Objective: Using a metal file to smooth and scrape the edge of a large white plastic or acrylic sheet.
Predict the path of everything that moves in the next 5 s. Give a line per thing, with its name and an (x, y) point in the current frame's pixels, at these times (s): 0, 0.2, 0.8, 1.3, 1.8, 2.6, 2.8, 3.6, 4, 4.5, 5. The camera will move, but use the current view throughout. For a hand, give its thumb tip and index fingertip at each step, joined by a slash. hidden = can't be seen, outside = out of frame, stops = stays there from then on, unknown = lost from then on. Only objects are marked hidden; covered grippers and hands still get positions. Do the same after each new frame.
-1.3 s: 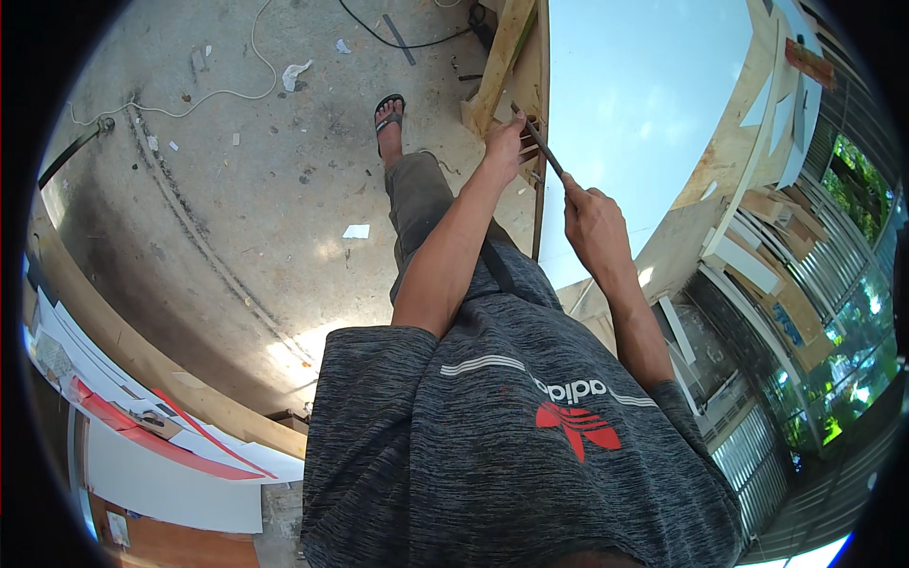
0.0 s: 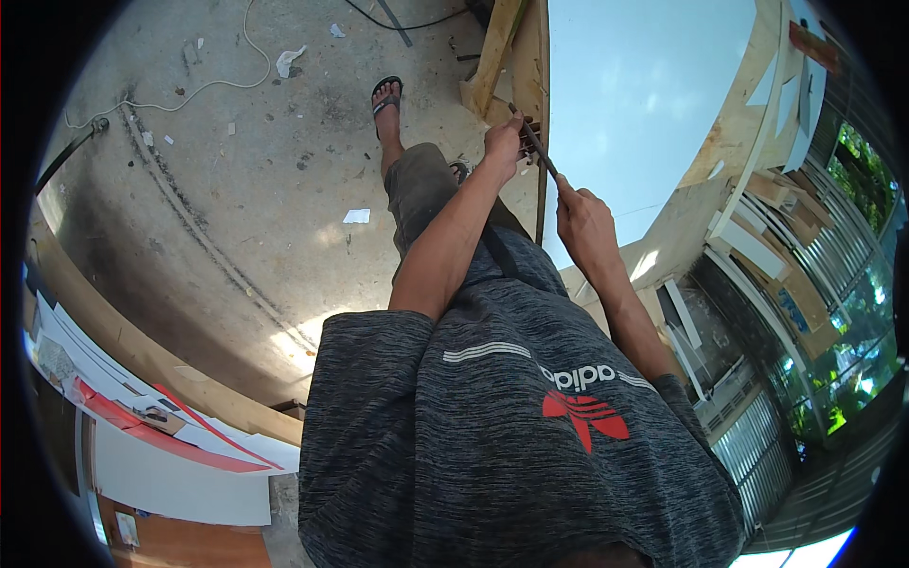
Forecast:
metal file with red and black handle: (543, 152) (552, 155) (537, 166) (517, 172) (574, 111) (609, 209) (587, 182) (575, 129) (560, 135) (564, 142) (550, 158)
left hand: (518, 107)/(531, 120) (523, 112)/(535, 123) (518, 125)/(529, 137) (483, 135)/(491, 145) (523, 127)/(515, 105) (536, 186)/(522, 158) (531, 192)/(525, 179) (539, 74)/(545, 81) (529, 84)/(536, 91) (530, 98)/(537, 104) (524, 112)/(533, 117)
right hand: (563, 198)/(560, 174) (574, 209)/(572, 185) (559, 214)/(557, 193) (537, 198)/(533, 189) (575, 168)/(584, 146) (590, 251)/(603, 230) (582, 233)/(597, 208) (597, 187)/(595, 157) (584, 186)/(579, 162) (587, 199)/(584, 176) (577, 209)/(573, 187)

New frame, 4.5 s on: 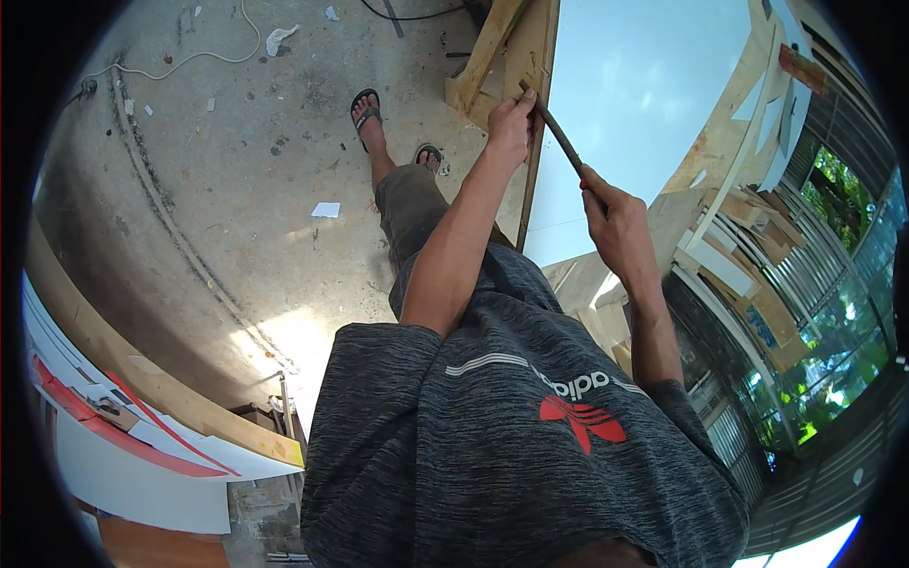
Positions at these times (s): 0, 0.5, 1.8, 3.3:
metal file with red and black handle: (560, 136) (543, 152) (544, 166) (523, 204)
left hand: (528, 92)/(534, 99) (519, 105)/(527, 112) (521, 117)/(524, 124) (505, 159)/(508, 164)
right hand: (582, 192)/(580, 168) (569, 203)/(566, 181) (565, 217)/(563, 194) (543, 256)/(541, 231)

